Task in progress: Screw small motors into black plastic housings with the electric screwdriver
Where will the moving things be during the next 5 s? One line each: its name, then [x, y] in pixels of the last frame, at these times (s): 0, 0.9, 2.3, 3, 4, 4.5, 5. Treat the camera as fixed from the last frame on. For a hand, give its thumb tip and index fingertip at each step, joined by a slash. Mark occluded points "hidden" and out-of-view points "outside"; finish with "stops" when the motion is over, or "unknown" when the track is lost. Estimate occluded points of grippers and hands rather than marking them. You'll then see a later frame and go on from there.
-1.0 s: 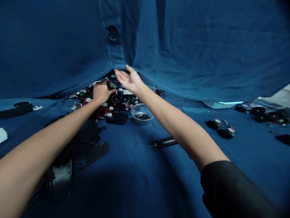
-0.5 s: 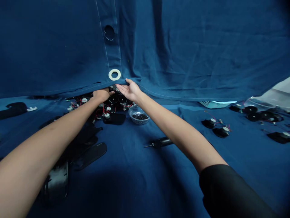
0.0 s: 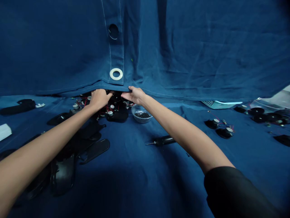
small wired motor on black mount: [225, 132] [230, 131] [158, 193] [182, 179] [150, 182] [149, 180] [149, 176]
oblong black plastic housing: hidden hidden hidden [61, 178] [113, 173] [118, 179] [114, 180]
left hand: [113, 91]/[108, 88] [34, 155]/[32, 145] [23, 162]/[29, 153] [71, 173]/[65, 170] [107, 187]/[112, 169] [106, 194]/[120, 177] [109, 192]/[119, 171]
right hand: [129, 87]/[124, 90] [218, 128]/[226, 124] [158, 189]/[147, 173] [167, 163]/[171, 148] [152, 185]/[152, 163] [152, 184]/[153, 157] [160, 176]/[161, 152]

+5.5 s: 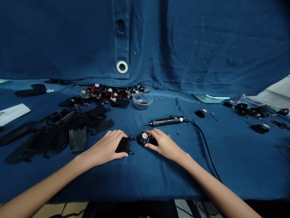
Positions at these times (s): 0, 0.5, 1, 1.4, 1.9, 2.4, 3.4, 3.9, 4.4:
small wired motor on black mount: [145, 139] [146, 132] [143, 134] stops
oblong black plastic housing: [123, 145] [130, 132] [131, 133] [131, 134] [132, 135] [132, 135] [134, 136] stops
left hand: [128, 154]/[127, 139] [134, 138]/[134, 127] [135, 139]/[135, 125] [135, 139]/[136, 125] [136, 139]/[137, 127] [134, 140]/[137, 127] [135, 142]/[136, 135] stops
right hand: [146, 145]/[144, 133] [147, 137]/[147, 128] [145, 140]/[144, 131] [145, 140]/[144, 133] [145, 139]/[144, 131] stops

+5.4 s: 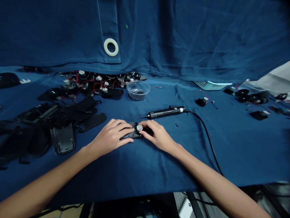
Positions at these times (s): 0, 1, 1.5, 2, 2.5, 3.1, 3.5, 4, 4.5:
right hand: [141, 132]/[139, 126] [140, 132]/[138, 127] [141, 132]/[138, 127] [141, 132]/[137, 127] [141, 132]/[138, 127] [141, 132]/[138, 127] [141, 132]/[138, 127] [141, 132]/[138, 127] [137, 140]/[136, 123]

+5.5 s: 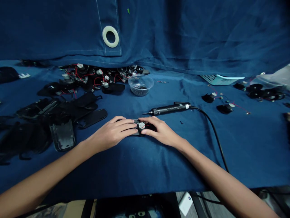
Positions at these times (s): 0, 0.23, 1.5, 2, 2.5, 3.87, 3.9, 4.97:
left hand: [128, 132]/[138, 131] [128, 133]/[138, 131] [129, 134]/[138, 132] [127, 133]/[138, 132] [128, 133]/[138, 132] [127, 134]/[139, 132] [127, 134]/[139, 132] [131, 130]/[141, 124]
right hand: [141, 133]/[138, 120] [143, 131]/[139, 120] [142, 130]/[141, 125] [142, 129]/[141, 125] [138, 136]/[137, 120] [140, 131]/[141, 124] [140, 130]/[141, 124] [139, 138]/[136, 119]

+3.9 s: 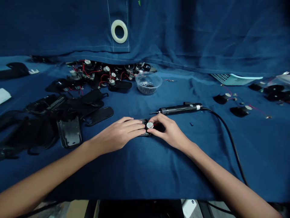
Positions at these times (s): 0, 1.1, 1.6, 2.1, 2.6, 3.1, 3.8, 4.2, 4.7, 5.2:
small wired motor on black mount: [152, 126] [151, 128] [143, 125] [126, 132] [129, 133] [129, 133] [129, 133] [129, 133] hidden hidden
oblong black plastic housing: [140, 128] [141, 128] [134, 141] [142, 136] [147, 134] stops
black corded electric screwdriver: [180, 109] [180, 109] [179, 110] [190, 109] [202, 108] [209, 108] [207, 108] [204, 112] [195, 115] [193, 117]
tiny black screw: hidden hidden hidden hidden hidden hidden [158, 70] [157, 100] [150, 112] [152, 116]
left hand: [134, 135]/[147, 132] [139, 130]/[149, 125] [139, 126]/[145, 124] [135, 130]/[128, 124] [149, 89]/[149, 88] [152, 85]/[151, 87] [158, 72]/[156, 71] [155, 99]/[155, 97] [147, 110]/[146, 111] [150, 114]/[148, 116]
right hand: [148, 131]/[149, 125] [147, 139]/[144, 119] [177, 107]/[179, 113] unknown

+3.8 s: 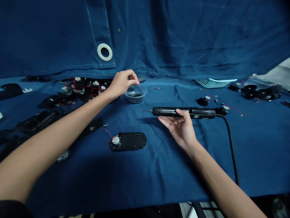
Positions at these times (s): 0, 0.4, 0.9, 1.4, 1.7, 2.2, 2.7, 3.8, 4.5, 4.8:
black corded electric screwdriver: [184, 113] [179, 117] [171, 120] [169, 122] [166, 122] [164, 123] stops
tiny black screw: [138, 83] [132, 111] [127, 121] [129, 125] [128, 126] [127, 126] [128, 126] [129, 124] hidden hidden
left hand: [138, 84]/[137, 84] [130, 110]/[130, 108] [124, 119]/[124, 121] [128, 123]/[125, 125] [127, 123]/[125, 126] [125, 123]/[123, 127] [128, 125]/[124, 127] [126, 124]/[126, 121] [130, 128]/[130, 127] [134, 132]/[131, 123]
right hand: [176, 110]/[172, 112] [173, 115]/[166, 116] [172, 117]/[163, 118] [169, 119]/[160, 120] [167, 120]/[158, 121] [165, 120]/[156, 122] [163, 121]/[154, 122] [164, 119]/[155, 121] [162, 121]/[153, 123] [162, 122]/[154, 123]

